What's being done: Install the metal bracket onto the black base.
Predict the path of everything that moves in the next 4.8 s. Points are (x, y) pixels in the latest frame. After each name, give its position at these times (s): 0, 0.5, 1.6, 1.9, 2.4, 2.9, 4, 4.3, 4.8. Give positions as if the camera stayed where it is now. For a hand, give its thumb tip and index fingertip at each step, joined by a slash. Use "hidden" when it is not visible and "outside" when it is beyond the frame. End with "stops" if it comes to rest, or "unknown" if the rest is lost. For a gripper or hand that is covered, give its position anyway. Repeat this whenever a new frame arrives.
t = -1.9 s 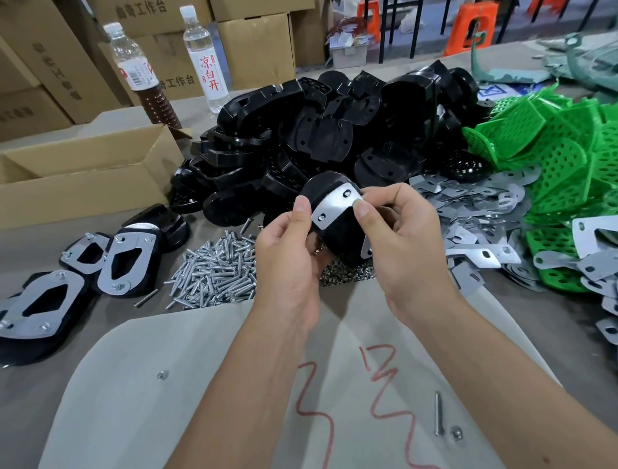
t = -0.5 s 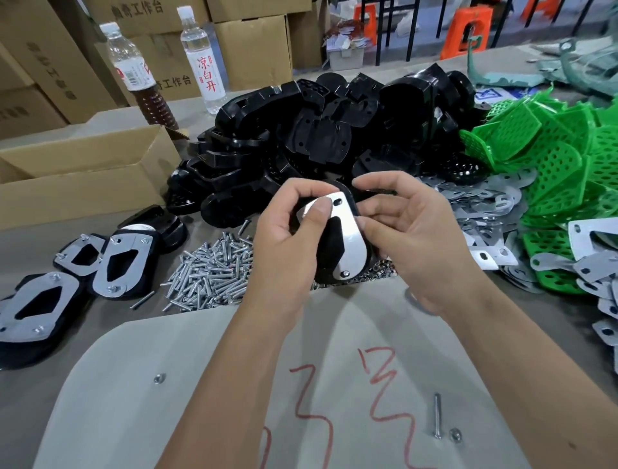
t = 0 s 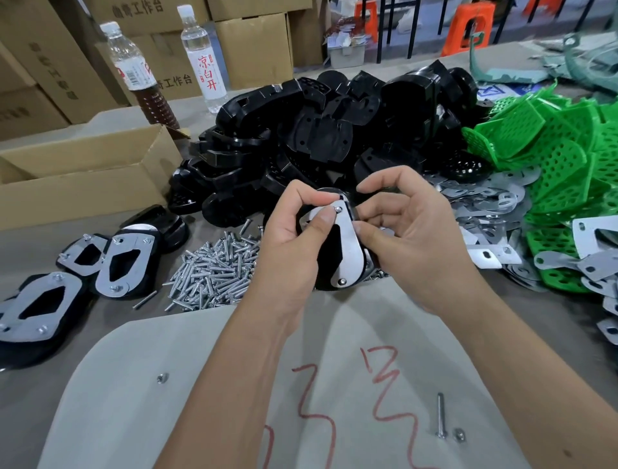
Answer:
black plastic base: (334, 239) (337, 236) (312, 211) (313, 212) (336, 186) (331, 188) (334, 209) (329, 215) (331, 215)
L-shaped metal bracket: (348, 232) (353, 223) (332, 205) (333, 206) (357, 182) (351, 185) (354, 202) (348, 206) (349, 203)
left hand: (336, 208)/(342, 207) (333, 211)/(308, 194) (306, 202)/(289, 194) (307, 203)/(287, 198) (346, 237)/(344, 220) (332, 226)/(337, 220) (320, 206)/(331, 207) (303, 201)/(316, 215) (303, 203)/(315, 207)
right hand: (348, 223)/(360, 191) (344, 223)/(355, 183) (341, 236)/(331, 231) (343, 235)/(333, 228) (361, 213)/(352, 211) (354, 215)/(345, 214) (349, 227)/(337, 212) (348, 230)/(332, 211) (351, 225)/(344, 211)

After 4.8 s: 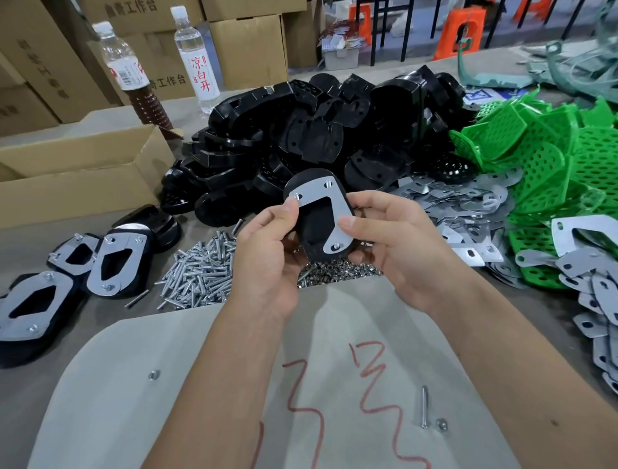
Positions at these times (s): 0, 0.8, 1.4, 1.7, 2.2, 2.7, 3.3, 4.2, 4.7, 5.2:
black plastic base: (322, 215) (342, 227) (372, 198) (408, 183) (433, 178) (368, 202) (347, 215) (332, 221) stops
L-shaped metal bracket: (339, 203) (358, 224) (388, 201) (424, 186) (450, 178) (383, 203) (362, 216) (348, 223) (348, 223) (345, 227)
curved metal bracket: hidden hidden hidden hidden hidden (293, 193) (300, 244) (309, 238) stops
left hand: (294, 202)/(306, 207) (317, 214)/(332, 218) (352, 221)/(357, 221) (372, 190)/(378, 201) (388, 225)/(371, 225) (302, 224)/(308, 220) (280, 229)/(294, 210) (304, 210)/(303, 204) (309, 212)/(306, 206) (314, 214)/(303, 208)
right hand: (341, 225)/(334, 210) (356, 210)/(344, 209) (391, 191)/(370, 191) (428, 180)/(405, 181) (449, 167)/(436, 175) (387, 189)/(375, 195) (365, 204)/(357, 205) (350, 209)/(343, 205) (350, 208)/(341, 205) (347, 211)/(336, 204)

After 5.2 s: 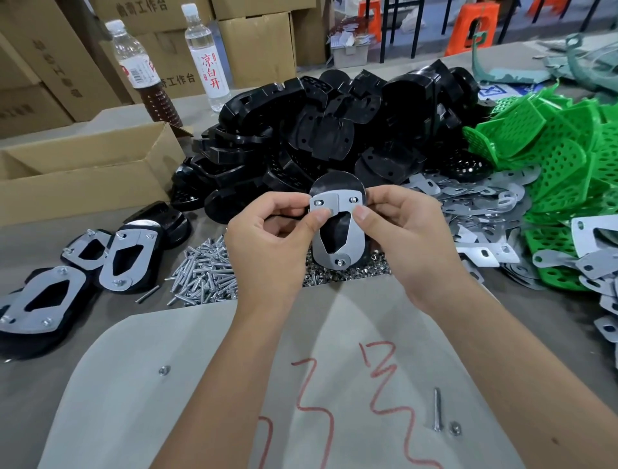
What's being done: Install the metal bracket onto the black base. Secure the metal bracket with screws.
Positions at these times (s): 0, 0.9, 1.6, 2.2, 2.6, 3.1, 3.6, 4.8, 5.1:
black plastic base: (339, 220) (301, 217) (321, 207) (290, 198) (288, 202) (301, 205) (305, 205) (309, 200) (310, 202)
L-shaped metal bracket: (355, 224) (316, 204) (340, 200) (304, 187) (302, 193) (319, 197) (322, 195) (327, 191) (328, 191)
curved metal bracket: (318, 237) (288, 230) (301, 213) (268, 204) (267, 212) (284, 215) (289, 215) (294, 207) (296, 207)
small metal nut: hidden hidden hidden hidden hidden (342, 213) (325, 226) (329, 218) (330, 216)
left hand: (324, 211)/(313, 205) (275, 202)/(294, 219) (324, 220)/(315, 201) (306, 214)/(281, 193) (302, 222)/(285, 208) (318, 229)/(293, 207) (323, 229)/(301, 207) (325, 220)/(304, 200) (326, 221)/(308, 202)
right hand: (358, 209)/(347, 202) (367, 207)/(361, 212) (347, 218)/(357, 204) (349, 227)/(348, 233) (334, 266)/(336, 262) (349, 219)/(343, 210) (329, 226)/(327, 224) (331, 221)/(335, 224) (332, 223)/(331, 212)

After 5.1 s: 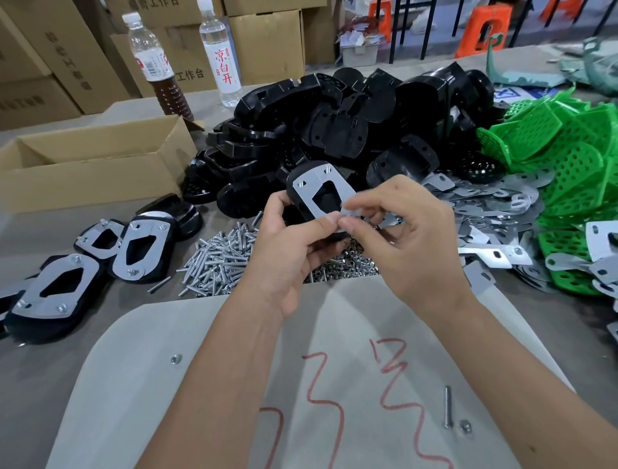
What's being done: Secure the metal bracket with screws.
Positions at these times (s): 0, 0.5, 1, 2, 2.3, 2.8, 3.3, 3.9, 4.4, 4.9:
right hand: (346, 220)/(346, 209) (342, 220)/(342, 219) (342, 229)/(347, 226) (350, 215)/(350, 208) (353, 215)/(352, 203) (361, 212)/(356, 200) (351, 218)/(346, 217) (350, 214)/(355, 215) (346, 223)/(348, 222) (344, 227)/(353, 221)

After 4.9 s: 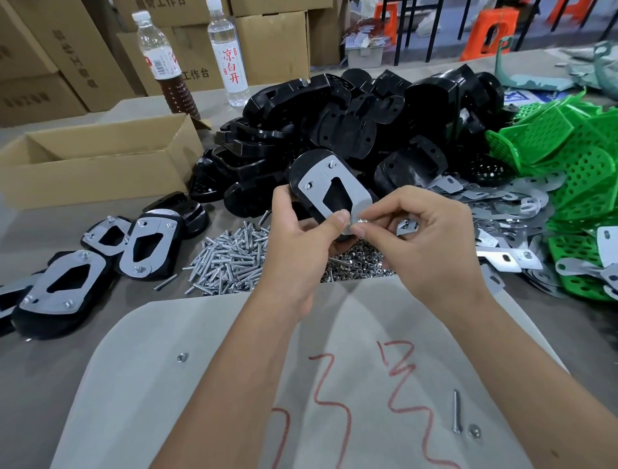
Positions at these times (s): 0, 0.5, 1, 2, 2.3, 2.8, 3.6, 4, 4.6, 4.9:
left hand: (346, 216)/(326, 188) (348, 216)/(328, 194) (350, 213)/(331, 193) (351, 213)/(330, 194) stops
right hand: (353, 228)/(363, 222) (356, 226)/(365, 224) (359, 217)/(361, 211) (357, 218)/(361, 207) (357, 216)/(361, 203) (355, 219)/(367, 214) (356, 213)/(360, 211) (363, 213)/(359, 207) (360, 217)/(364, 214) (359, 220)/(368, 220)

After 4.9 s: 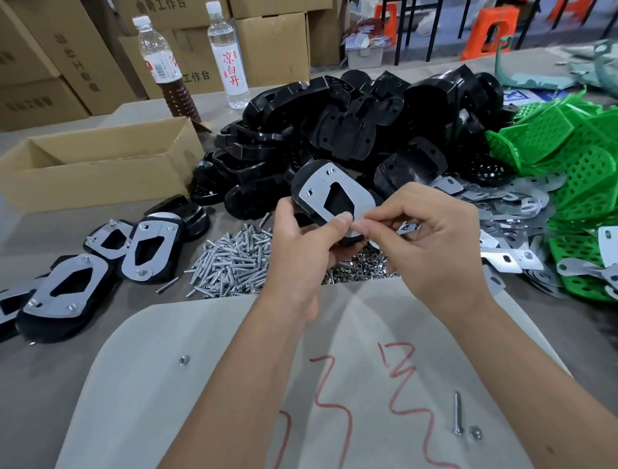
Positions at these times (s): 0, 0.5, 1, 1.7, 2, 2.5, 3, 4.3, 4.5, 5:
black plastic base: (334, 199) (330, 197) (327, 196) (329, 196) (328, 196) (326, 198) (326, 197) (328, 198) (327, 197) (320, 187)
L-shaped metal bracket: (352, 189) (350, 188) (347, 188) (350, 186) (348, 187) (347, 188) (346, 187) (348, 187) (346, 185) (345, 177)
left hand: (349, 218)/(330, 200) (344, 217)/(324, 195) (342, 216)/(321, 194) (348, 215)/(324, 194) (344, 218)/(322, 198) (343, 217)/(321, 197) (342, 215)/(321, 194) (345, 216)/(323, 197) (343, 215)/(320, 196) (346, 209)/(311, 196)
right hand: (358, 222)/(368, 222) (362, 224)/(358, 220) (362, 220)/(358, 216) (361, 220)/(363, 220) (359, 223)/(359, 223) (364, 223)/(360, 225) (363, 221)/(359, 224) (366, 217)/(360, 218) (364, 220)/(360, 219) (370, 204)/(368, 209)

